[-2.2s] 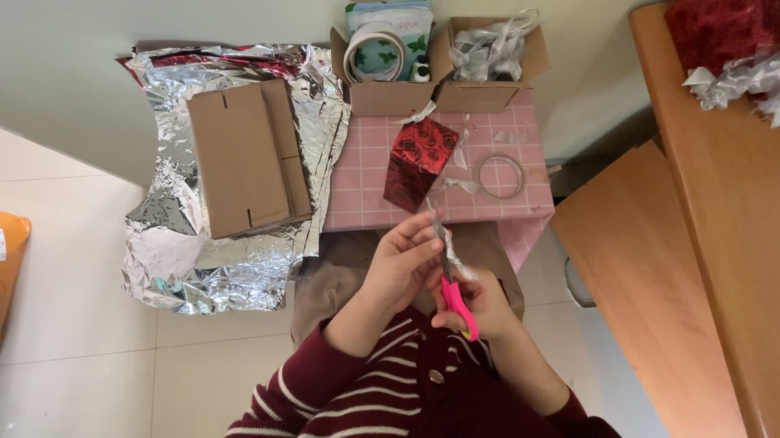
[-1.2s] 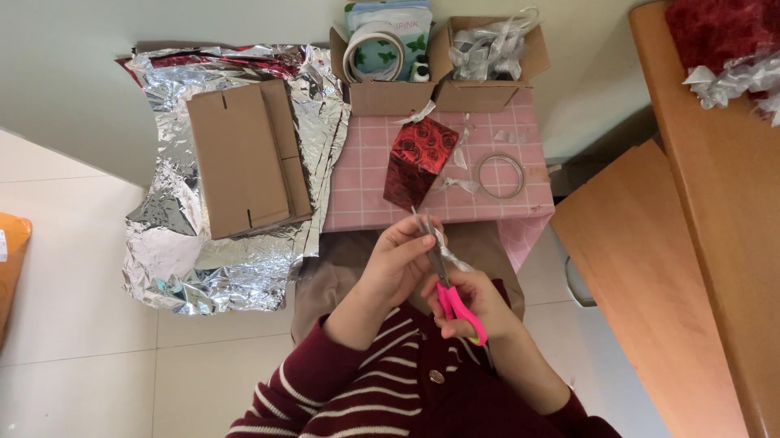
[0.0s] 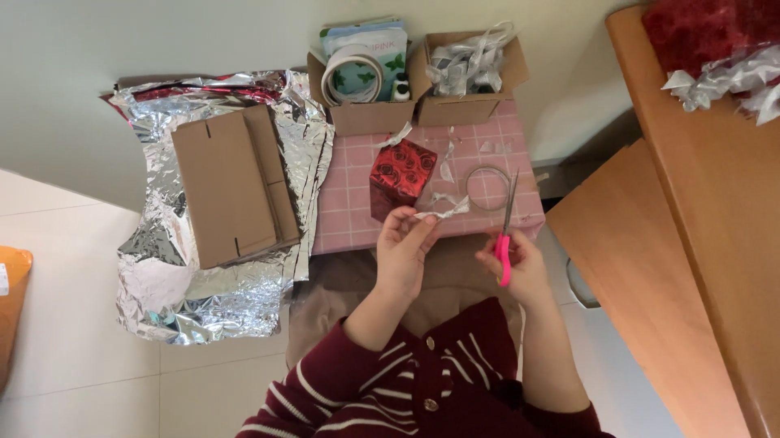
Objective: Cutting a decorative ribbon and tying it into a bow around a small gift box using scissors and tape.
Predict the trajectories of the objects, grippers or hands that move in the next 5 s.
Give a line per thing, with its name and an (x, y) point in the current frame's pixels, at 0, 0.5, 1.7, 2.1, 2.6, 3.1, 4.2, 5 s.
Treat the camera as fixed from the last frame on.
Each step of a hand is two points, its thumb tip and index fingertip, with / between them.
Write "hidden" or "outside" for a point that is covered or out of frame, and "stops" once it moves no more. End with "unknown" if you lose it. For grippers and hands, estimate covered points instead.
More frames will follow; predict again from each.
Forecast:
pink-handled scissors: (505, 238) (498, 177) (477, 168) stops
knotted silver ribbon piece: (441, 213) (473, 207) (491, 205) (498, 175) (548, 151) (449, 153) (408, 154) (402, 143)
red rose-patterned gift box: (401, 178) (401, 178) (401, 178) (401, 178) (401, 178) (401, 178) (420, 182) (416, 186)
left hand: (430, 218)/(414, 213) (464, 211)/(444, 207) (479, 210)/(464, 210) (490, 175)/(472, 174) (524, 189)/(522, 159) (391, 141)/(390, 122) (385, 131)/(387, 135) (388, 140)/(386, 143)
right hand: (477, 256)/(490, 233) (493, 201)/(503, 184) (513, 178)/(501, 176) (523, 174)/(525, 168) (565, 157)/(567, 151) (465, 138)/(471, 122) (419, 146)/(418, 138) (401, 145)/(402, 133)

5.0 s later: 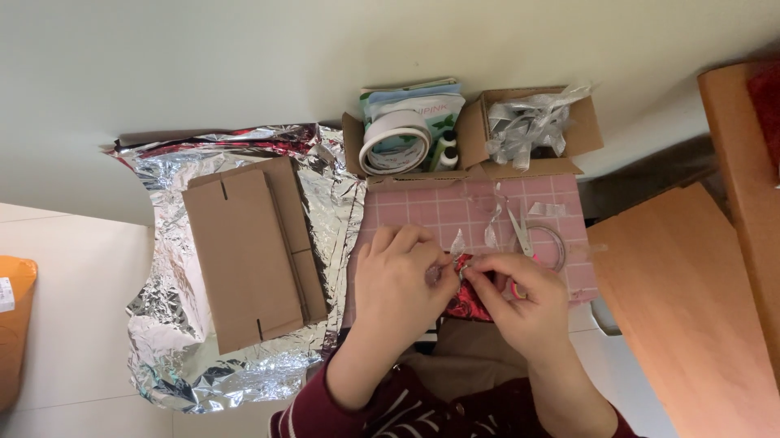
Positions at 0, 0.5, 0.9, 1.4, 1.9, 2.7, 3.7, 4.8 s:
left hand: (444, 263)/(442, 267) (444, 266)/(453, 262) (441, 279)/(447, 262) (449, 279)/(452, 263) (450, 274)/(443, 267) (449, 298)/(441, 265) (421, 311)/(415, 292) (558, 322)/(571, 301)
right hand: (462, 274)/(466, 265) (477, 273)/(463, 265) (468, 276)/(458, 265) (467, 268)/(466, 261) (463, 268)/(472, 250) (465, 273)/(469, 264) (498, 274)/(498, 259) (568, 294)/(575, 282)

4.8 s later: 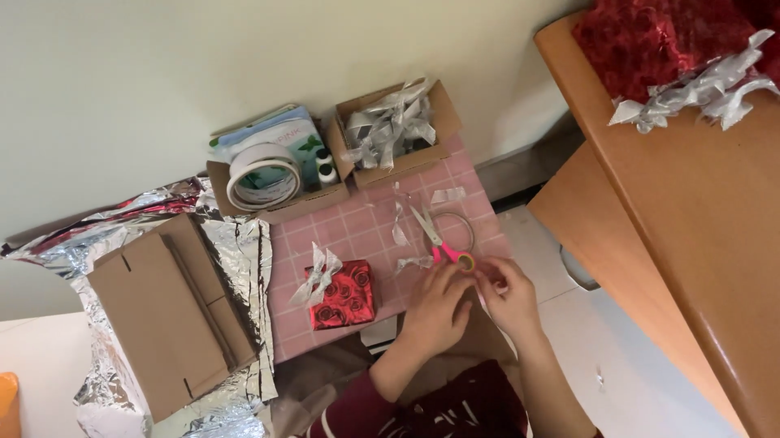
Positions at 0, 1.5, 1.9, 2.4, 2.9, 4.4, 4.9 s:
thin roll of clear tape: (450, 235) (492, 278) (495, 285) (489, 276) (481, 279) outside outside
left hand: (469, 303)/(473, 280) (465, 312)/(463, 293) (453, 311)/(457, 311) (438, 286)/(448, 278) (446, 295)/(439, 279) outside outside
right hand: (476, 273)/(479, 260) (515, 259)/(515, 249) (521, 266)/(522, 256) (513, 260)/(514, 251) (507, 265)/(510, 255) outside outside

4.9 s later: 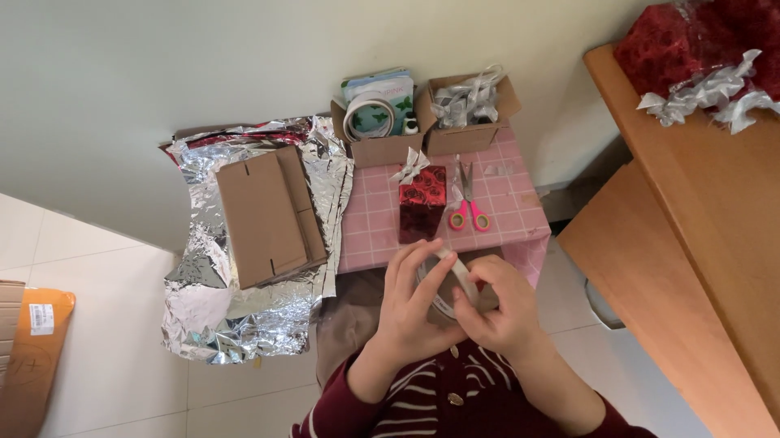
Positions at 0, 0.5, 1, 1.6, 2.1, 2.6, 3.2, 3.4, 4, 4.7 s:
thin roll of clear tape: (447, 285) (448, 292) (454, 292) (448, 292) (440, 287) (441, 288) (451, 313) (454, 319) (453, 322) (460, 277)
left hand: (476, 305)/(454, 259) (468, 301)/(457, 271) (474, 302)/(464, 272) (475, 307)/(463, 267) (468, 307)/(455, 260) (463, 312)/(462, 262) (484, 340)/(459, 279) (482, 349)/(469, 290) (476, 331)/(474, 283) (479, 277)/(468, 240)
right hand: (460, 288)/(469, 285) (463, 296)/(486, 324) (469, 294)/(483, 302) (482, 294)/(477, 291) (473, 281)/(468, 278) (472, 290)/(470, 286) (479, 297)/(482, 298) (483, 302)/(483, 305) (482, 285)/(484, 289) (483, 222)/(488, 215)

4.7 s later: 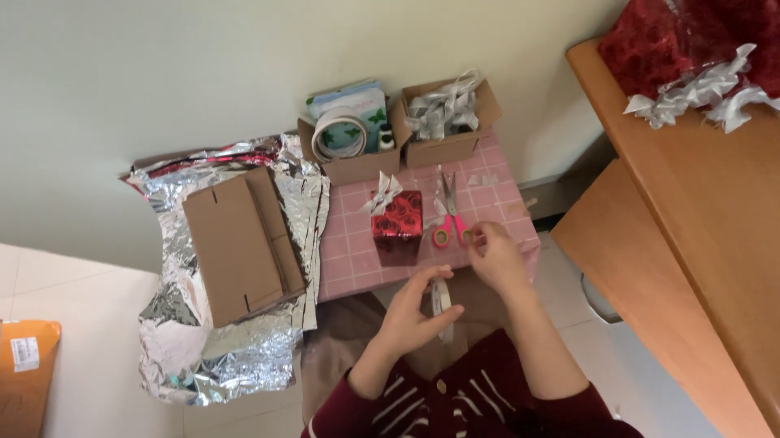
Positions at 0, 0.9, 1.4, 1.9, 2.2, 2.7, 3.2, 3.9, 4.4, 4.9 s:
pink-handled scissors: (451, 215) (543, 226) (545, 229) (539, 226) (540, 215) (508, 219) (503, 219) (484, 204) stops
thin roll of clear tape: (441, 308) (479, 245) (487, 241) (480, 227) (478, 227) (481, 216) (479, 220) (462, 224) stops
left hand: (461, 310)/(448, 268) (494, 241)/(485, 212) (508, 244)/(505, 212) (502, 230)/(492, 195) (502, 233)/(477, 191) (505, 228)/(485, 181) (500, 232)/(495, 188) (493, 238)/(491, 215) (432, 264)/(426, 214) (407, 236)/(356, 196)
right hand: (466, 241)/(471, 232) (546, 273)/(534, 221) (571, 252)/(534, 234) (561, 247)/(530, 229) (563, 242)/(534, 221) (513, 248)/(512, 226) (507, 245)/(509, 229) (492, 220)/(487, 210) (448, 202)/(447, 209) (420, 204)/(420, 182)

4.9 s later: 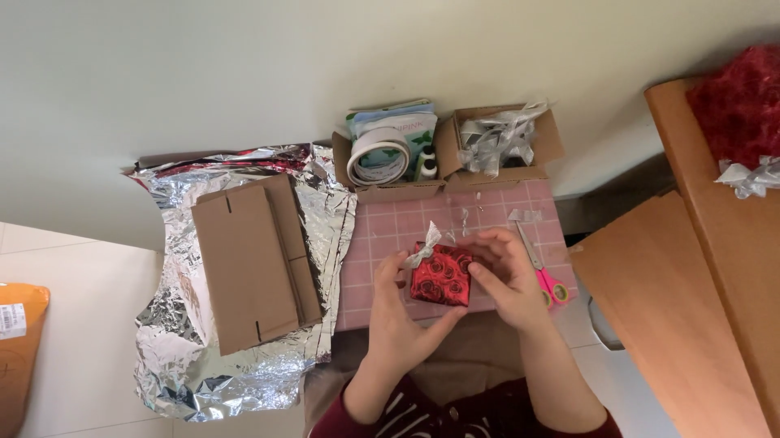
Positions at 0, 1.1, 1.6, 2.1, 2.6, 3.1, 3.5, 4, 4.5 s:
knotted silver ribbon piece: hidden hidden (508, 263) (440, 296) (437, 298) (446, 317) (447, 291) (438, 261) (434, 252)
left hand: (461, 310)/(405, 254) (498, 344)/(481, 319) (528, 322)/(523, 276) (420, 306)/(421, 298) (414, 298)/(413, 288) (439, 311)/(422, 284) (439, 305)/(427, 278) (431, 269)/(425, 244) (429, 271)/(424, 240)
right hand: (474, 265)/(477, 240) (460, 242)/(464, 218) (519, 271)/(538, 241) (463, 305)/(479, 261) (469, 293)/(478, 261) (450, 310)/(475, 262) (462, 291)/(504, 261) (458, 265)/(490, 235) (440, 260)/(468, 234)

